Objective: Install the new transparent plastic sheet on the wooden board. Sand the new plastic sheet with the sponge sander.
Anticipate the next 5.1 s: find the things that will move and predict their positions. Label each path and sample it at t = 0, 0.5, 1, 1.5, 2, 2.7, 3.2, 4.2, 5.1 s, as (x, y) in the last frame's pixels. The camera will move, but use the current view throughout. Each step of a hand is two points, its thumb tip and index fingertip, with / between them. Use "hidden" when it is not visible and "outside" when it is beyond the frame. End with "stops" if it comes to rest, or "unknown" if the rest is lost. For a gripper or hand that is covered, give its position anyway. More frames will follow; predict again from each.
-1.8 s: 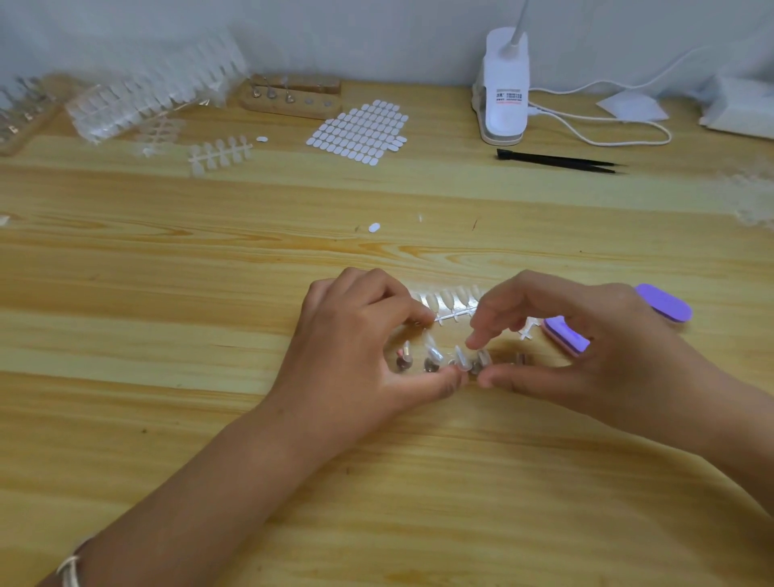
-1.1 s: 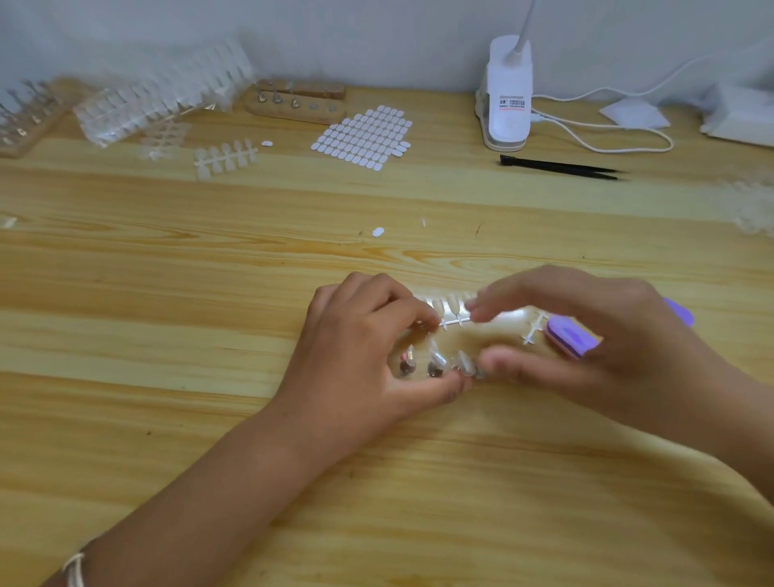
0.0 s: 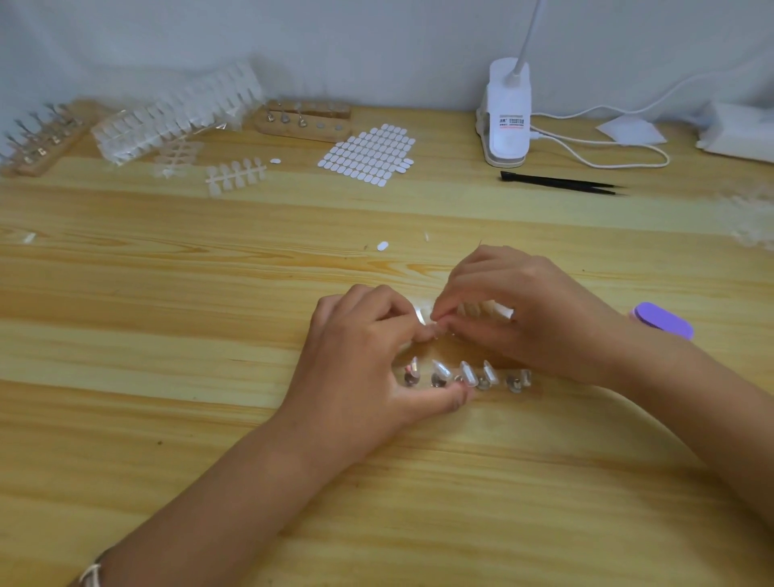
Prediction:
clear plastic nail tip: (437, 317) (447, 312) (481, 342) (519, 376) (519, 373) (554, 372) stops
right hand: (446, 327)/(439, 322) (454, 313)/(457, 310) (545, 373)/(551, 353) (525, 394)/(533, 379) (520, 382)/(550, 394) (485, 389)/(486, 380) (491, 390)/(482, 392) (483, 389)/(484, 381) (487, 381)/(473, 367)

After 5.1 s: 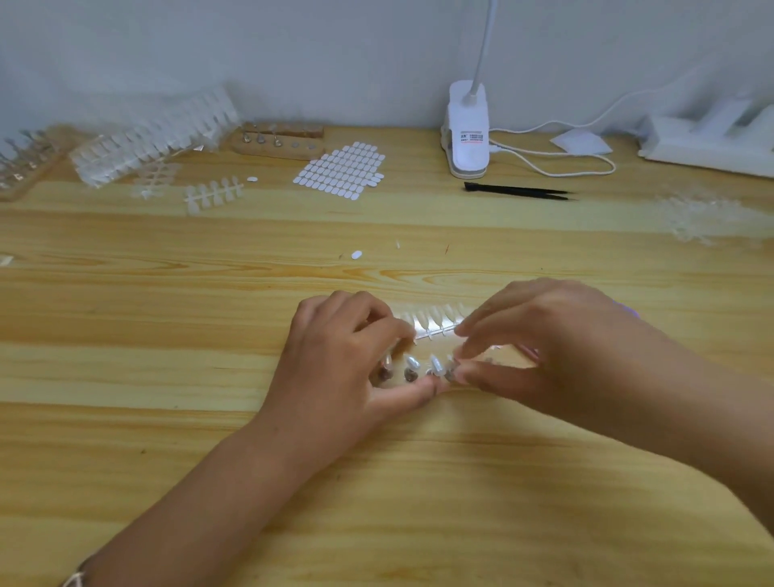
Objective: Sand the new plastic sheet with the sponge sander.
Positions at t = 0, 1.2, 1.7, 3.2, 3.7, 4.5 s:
pink and purple sponge sander: (530, 352) (572, 365) (592, 366) (567, 394) (558, 400) (544, 425)
small metal nail stand: (385, 369) (385, 369) hidden (522, 401) (523, 406) hidden
wooden board with nail stands: (438, 378) (576, 455) (603, 489) stops
left hand: (447, 381)/(416, 344) (502, 429)/(501, 390) (485, 411)/(486, 416) (553, 428)/(556, 415) (559, 430)/(541, 424) (562, 428)/(542, 419)
right hand: (449, 368)/(439, 359) (566, 358)/(559, 353) (572, 375)/(566, 360) (588, 384)/(562, 370) (587, 389)/(562, 368) (575, 402)/(544, 395)

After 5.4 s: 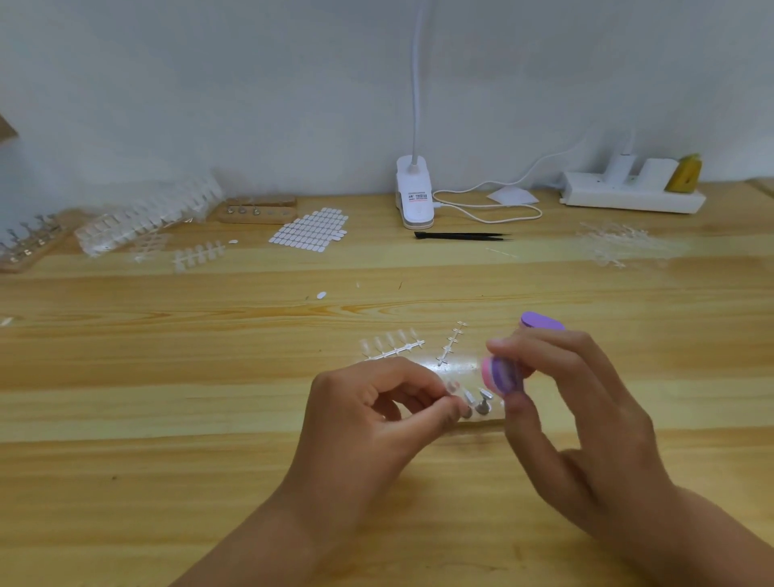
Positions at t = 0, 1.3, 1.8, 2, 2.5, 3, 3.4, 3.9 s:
pink and purple sponge sander: (501, 374) (553, 407) (480, 390) (488, 371) (472, 396) (502, 363) (508, 345) (495, 360)
small metal nail stand: (455, 393) (474, 409) (466, 413) (466, 408) (466, 399) (466, 391) (413, 372) (424, 400)
left hand: (468, 406)/(458, 395) (489, 435)/(476, 382) (480, 428)/(472, 390) (483, 428)/(471, 394) (484, 429)/(476, 389) (472, 420)/(469, 380) (413, 392)/(430, 357) (425, 393)/(433, 392)
right hand: (516, 380)/(494, 341) (483, 389)/(475, 393) (492, 394)/(468, 354) (505, 369)/(492, 342) (499, 383)/(480, 358) (514, 369)/(514, 337) (519, 350)/(511, 330) (507, 368)/(495, 348)

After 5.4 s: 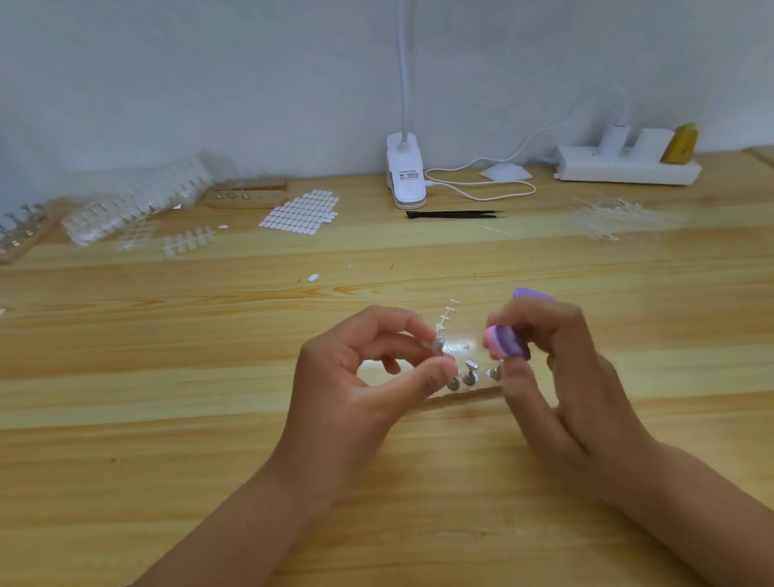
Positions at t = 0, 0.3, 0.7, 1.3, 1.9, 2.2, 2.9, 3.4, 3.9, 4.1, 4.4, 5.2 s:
pink and purple sponge sander: (507, 343) (481, 351) (503, 376) (515, 375) (520, 385) (511, 388) (471, 371) (493, 335) (458, 377) (485, 337) (482, 339) (469, 357)
small metal nail stand: (439, 350) (448, 347) (455, 366) (471, 360) (470, 367) (468, 370) (444, 352) (448, 356) (450, 352) (448, 348) (451, 351) (448, 363)
left hand: (464, 370)/(435, 338) (467, 366)/(454, 336) (468, 373)/(451, 337) (457, 375)/(458, 331) (467, 365)/(478, 359) (462, 377)/(472, 373) (456, 365)/(470, 358) (444, 371)/(460, 379) (454, 364)/(467, 365) (437, 354)/(457, 367) (443, 359)/(462, 373) (437, 357)/(457, 390)
right hand: (508, 357)/(496, 326) (485, 362)/(472, 318) (460, 390)/(450, 340) (474, 363)/(458, 327) (479, 372)/(459, 331) (473, 372)/(454, 336) (487, 369)/(459, 341) (510, 334)/(493, 313) (484, 360)/(466, 341) (502, 339)/(491, 316) (499, 338)/(488, 312) (490, 349)/(482, 332)

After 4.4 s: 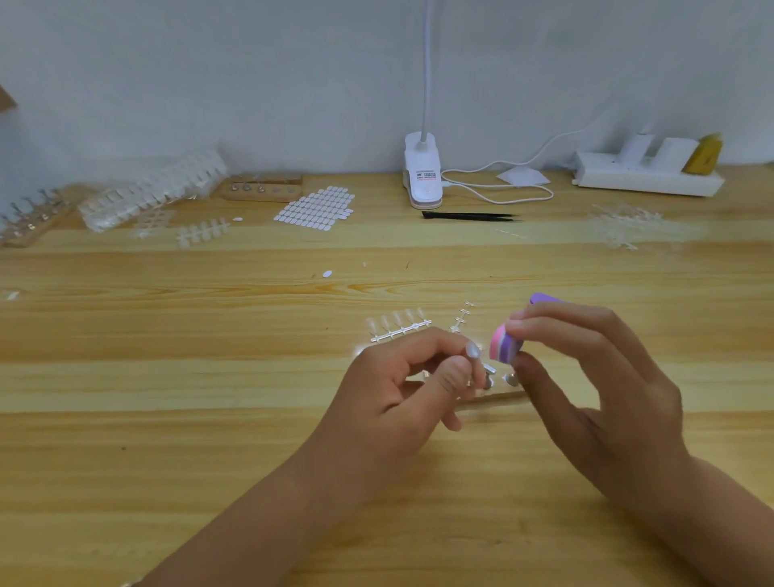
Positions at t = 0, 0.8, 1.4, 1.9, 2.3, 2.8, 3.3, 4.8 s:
pink and purple sponge sander: (505, 344) (492, 361) (506, 356) (494, 357) (505, 345) (512, 324) (503, 330) (461, 377)
small metal nail stand: (472, 355) (469, 366) (470, 368) (461, 363) (461, 360) (430, 359) (453, 349) hidden
left hand: (464, 362)/(483, 377) (458, 360)/(479, 394) (468, 358)/(484, 401) (462, 353)/(475, 399) (460, 350)/(466, 395) (436, 351)/(447, 375) (448, 342)/(459, 372) (460, 364)/(476, 364)
right hand: (522, 343)/(514, 316) (513, 354)/(507, 336) (519, 356)/(514, 325) (518, 350)/(499, 333) (525, 344)/(511, 322) (535, 322)/(519, 299) (523, 335)/(506, 312) (503, 362)/(476, 335)

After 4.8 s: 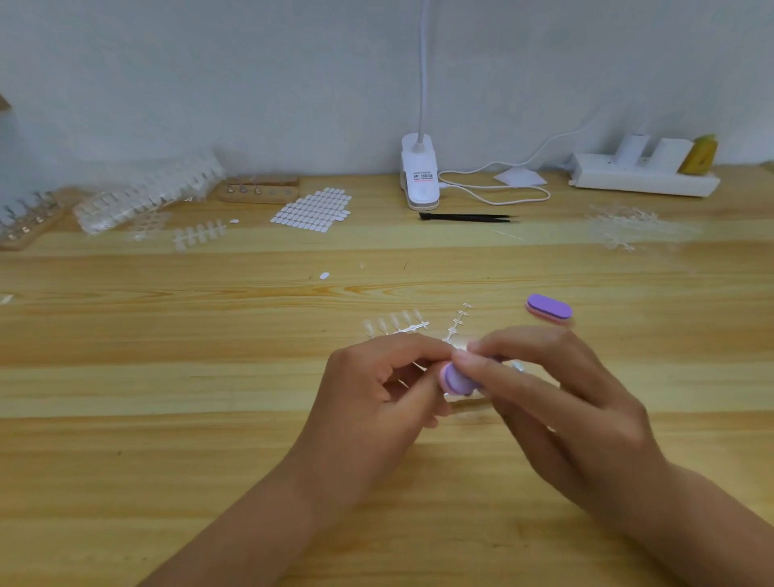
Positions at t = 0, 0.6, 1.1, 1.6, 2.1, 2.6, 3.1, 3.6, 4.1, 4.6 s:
pink and purple sponge sander: (458, 379) (472, 365) (472, 359) (471, 372) (480, 357) (479, 370) (500, 339) (471, 390) (513, 323) (491, 354)
left hand: (458, 366)/(474, 365) (457, 365)/(472, 360) (449, 360)/(465, 357) (459, 363)/(469, 363) (457, 361)/(468, 358) (465, 361)/(477, 372) (447, 354)/(465, 381) (456, 360)/(474, 391) (451, 354)/(463, 394) (456, 359)/(467, 396)
right hand: (501, 363)/(474, 336) (501, 359)/(480, 330) (504, 352)/(480, 327) (499, 359)/(474, 338) (503, 352)/(485, 335) (503, 362)/(489, 336) (522, 339)/(502, 314) (503, 373)/(484, 350) (521, 335)/(520, 296) (502, 366)/(504, 324)

